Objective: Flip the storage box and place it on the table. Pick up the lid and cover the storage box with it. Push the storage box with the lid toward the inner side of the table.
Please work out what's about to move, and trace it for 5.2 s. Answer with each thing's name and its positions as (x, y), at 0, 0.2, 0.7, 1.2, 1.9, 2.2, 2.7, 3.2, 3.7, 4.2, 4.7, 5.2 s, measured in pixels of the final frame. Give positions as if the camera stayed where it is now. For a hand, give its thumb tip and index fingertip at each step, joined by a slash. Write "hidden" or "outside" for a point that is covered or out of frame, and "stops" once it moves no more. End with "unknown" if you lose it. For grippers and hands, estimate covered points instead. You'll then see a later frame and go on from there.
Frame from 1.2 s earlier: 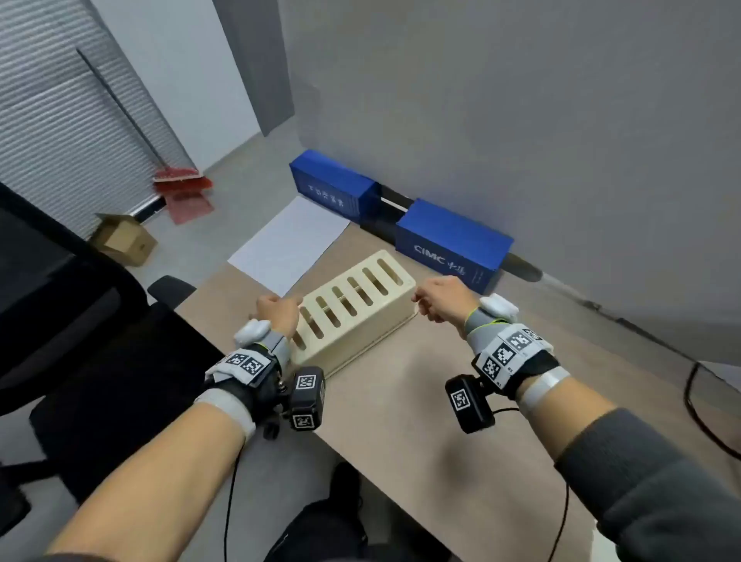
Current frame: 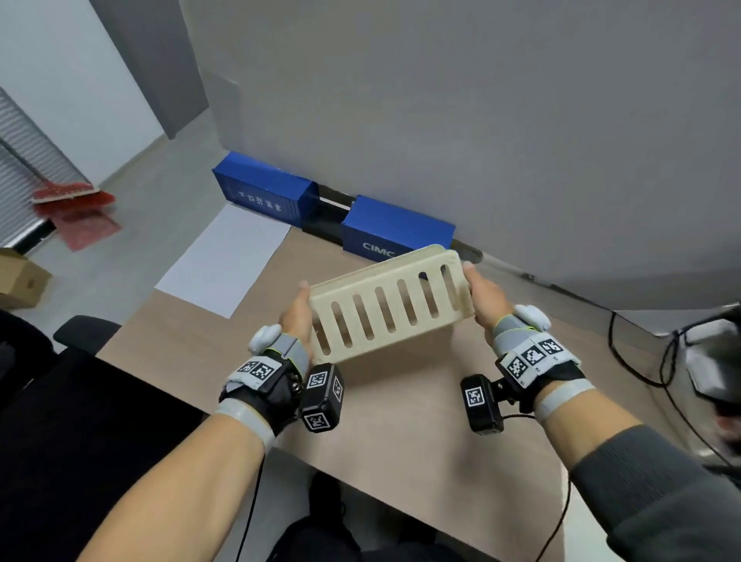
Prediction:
cream slotted storage box: (389, 305) (430, 309) (457, 341) (464, 349) (469, 361) stops
cream box lid: hidden hidden (633, 519) (633, 519) (633, 519) (640, 507) (664, 483) (642, 421) (503, 323) (471, 340) (473, 344) (476, 339)
left hand: (313, 286)/(325, 309) (355, 306)/(358, 309) (372, 308)/(378, 318) (388, 346)/(385, 332) (572, 439)/(579, 440) (583, 492)/(559, 489) (593, 486)/(583, 459) (556, 389)/(572, 368) (405, 306)/(408, 291) (389, 314)/(391, 301) (395, 314)/(389, 306) (397, 310)/(390, 299)
right hand: (465, 258)/(454, 283) (527, 274)/(499, 304) (540, 332)/(524, 342) (529, 377)/(526, 375) (610, 519)/(628, 544) (614, 522)/(613, 540) (616, 511)/(611, 511) (675, 397)/(694, 396) (567, 332)/(555, 344) (539, 363)/(541, 373) (533, 364)/(546, 375) (539, 371)/(550, 369)

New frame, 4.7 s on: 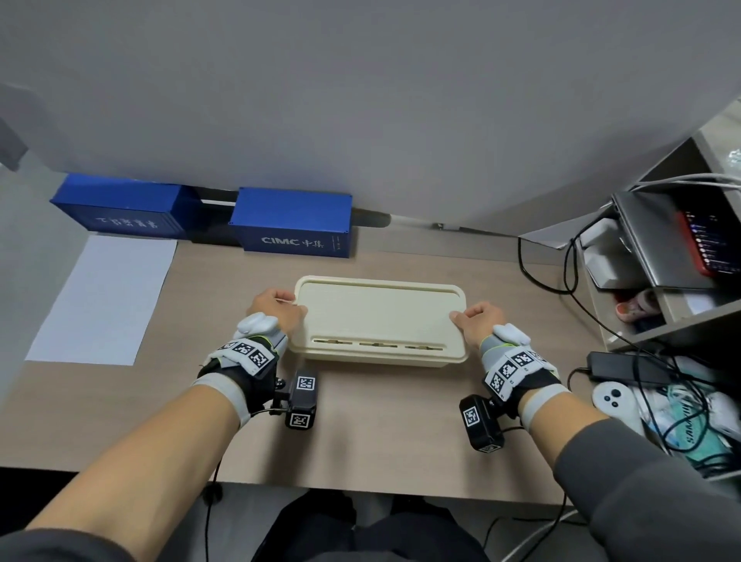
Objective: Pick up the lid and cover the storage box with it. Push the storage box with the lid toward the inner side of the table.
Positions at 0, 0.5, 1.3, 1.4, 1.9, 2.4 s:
cream slotted storage box: (379, 336) (379, 336) (412, 306) (423, 295) (447, 248) (448, 247)
cream box lid: (379, 319) (380, 316) (410, 288) (421, 278) (440, 234) (438, 234)
left hand: (306, 307)/(298, 300) (306, 303)/(297, 294) (339, 301)/(333, 278) (350, 289)/(345, 264) (377, 257)/(364, 230) (376, 253)/(358, 235)
right hand: (451, 313)/(464, 320) (457, 317)/(466, 313) (475, 317)/(477, 308) (490, 310)/(490, 303) (511, 265)/(510, 252) (506, 263)/(508, 256)

